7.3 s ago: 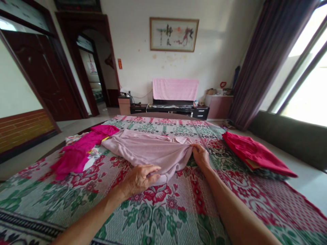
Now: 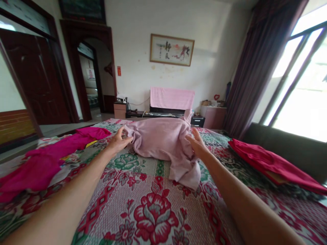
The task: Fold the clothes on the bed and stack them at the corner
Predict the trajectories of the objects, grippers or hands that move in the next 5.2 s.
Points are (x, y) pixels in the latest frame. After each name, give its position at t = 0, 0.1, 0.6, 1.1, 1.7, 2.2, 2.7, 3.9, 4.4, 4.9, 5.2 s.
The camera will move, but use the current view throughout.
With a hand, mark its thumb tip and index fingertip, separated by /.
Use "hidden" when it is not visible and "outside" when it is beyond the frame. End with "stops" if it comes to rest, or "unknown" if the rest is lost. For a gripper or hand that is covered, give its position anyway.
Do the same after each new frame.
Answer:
light pink T-shirt: (161, 140) (165, 143) (166, 143) (164, 146) (162, 145) (162, 145) (157, 146) (156, 147) (158, 148) (159, 148) (160, 144)
left hand: (133, 137)/(126, 127) (131, 141)/(128, 132) (133, 152)/(142, 143) (132, 149)/(136, 150) (129, 148)/(128, 147) (119, 148)/(122, 145) (106, 149)/(111, 147) (130, 159)/(133, 159) (130, 159)/(133, 159) (131, 157)/(135, 154) (160, 162)/(163, 158)
right hand: (186, 136)/(185, 132) (189, 141)/(187, 136) (164, 158)/(160, 152) (160, 163)/(155, 167) (155, 164)/(154, 167) (155, 162)/(156, 166) (155, 162)/(156, 166) (190, 148)/(188, 152) (202, 148)/(201, 149) (202, 148)/(205, 149) (201, 151)/(203, 148)

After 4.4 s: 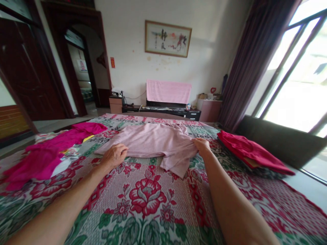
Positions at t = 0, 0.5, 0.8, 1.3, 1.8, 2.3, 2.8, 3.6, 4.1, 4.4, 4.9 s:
left hand: (126, 151)/(129, 151) (126, 150)/(130, 147) (154, 153)/(156, 149) (161, 157)/(164, 157) (156, 156)/(162, 156) (160, 156)/(158, 162) (159, 157)/(157, 162) (158, 155)/(157, 160) stops
right hand: (192, 140)/(192, 140) (192, 140)/(195, 140) (192, 142)/(193, 139) (179, 162)/(177, 160) (185, 159)/(179, 160) (201, 153)/(197, 154) (202, 149)/(201, 153) (196, 138)/(194, 140) (183, 136)/(182, 135) (185, 135)/(184, 132) (198, 137)/(198, 140)

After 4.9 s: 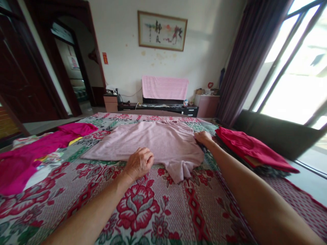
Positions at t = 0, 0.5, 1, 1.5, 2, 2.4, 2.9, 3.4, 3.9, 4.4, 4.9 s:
left hand: (152, 157)/(152, 161) (152, 157)/(152, 161) (152, 157)/(152, 161) (153, 157)/(153, 161) (145, 158)/(144, 163) (94, 160)/(98, 159) (90, 160)/(96, 154) (168, 177)/(175, 170) (170, 153)/(169, 161) (169, 152)/(170, 153) (173, 161)/(172, 166)
right hand: (195, 134)/(196, 137) (193, 136)/(194, 136) (198, 137)/(198, 142) (198, 143)/(200, 140) (178, 165)/(178, 167) (179, 167)/(178, 168) (198, 172)/(189, 164) (198, 163)/(194, 161) (187, 166)/(184, 159) (203, 152)/(196, 149) (216, 151)/(209, 155)

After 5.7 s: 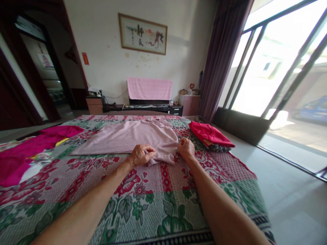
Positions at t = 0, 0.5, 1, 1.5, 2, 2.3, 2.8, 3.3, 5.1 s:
light pink T-shirt: (130, 137) (131, 138) (131, 137) (131, 137) (131, 137) (131, 137) (133, 137) (135, 136) (137, 138)
left hand: (154, 154)/(155, 155) (148, 157)/(152, 159) (152, 161)/(152, 161) (154, 160)/(157, 164) (152, 165)/(156, 162) (146, 156)/(154, 157) (154, 156)/(153, 161) (155, 156)/(155, 162) (167, 170)/(170, 169)
right hand: (180, 143)/(178, 141) (169, 149)/(171, 155) (170, 151)/(170, 155) (169, 158)/(167, 159) (170, 161)/(170, 162) (179, 143)/(177, 144) (179, 137)/(176, 139) unknown

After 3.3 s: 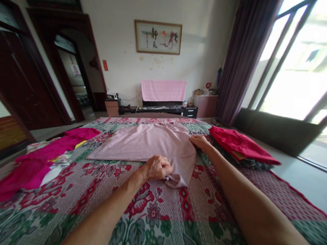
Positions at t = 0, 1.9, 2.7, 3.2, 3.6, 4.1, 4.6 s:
left hand: (170, 169)/(170, 175) (186, 188)/(189, 187) (167, 166)/(159, 152) (167, 165)/(159, 153) (167, 165)/(159, 152) (167, 167)/(160, 153) (161, 160)/(161, 163)

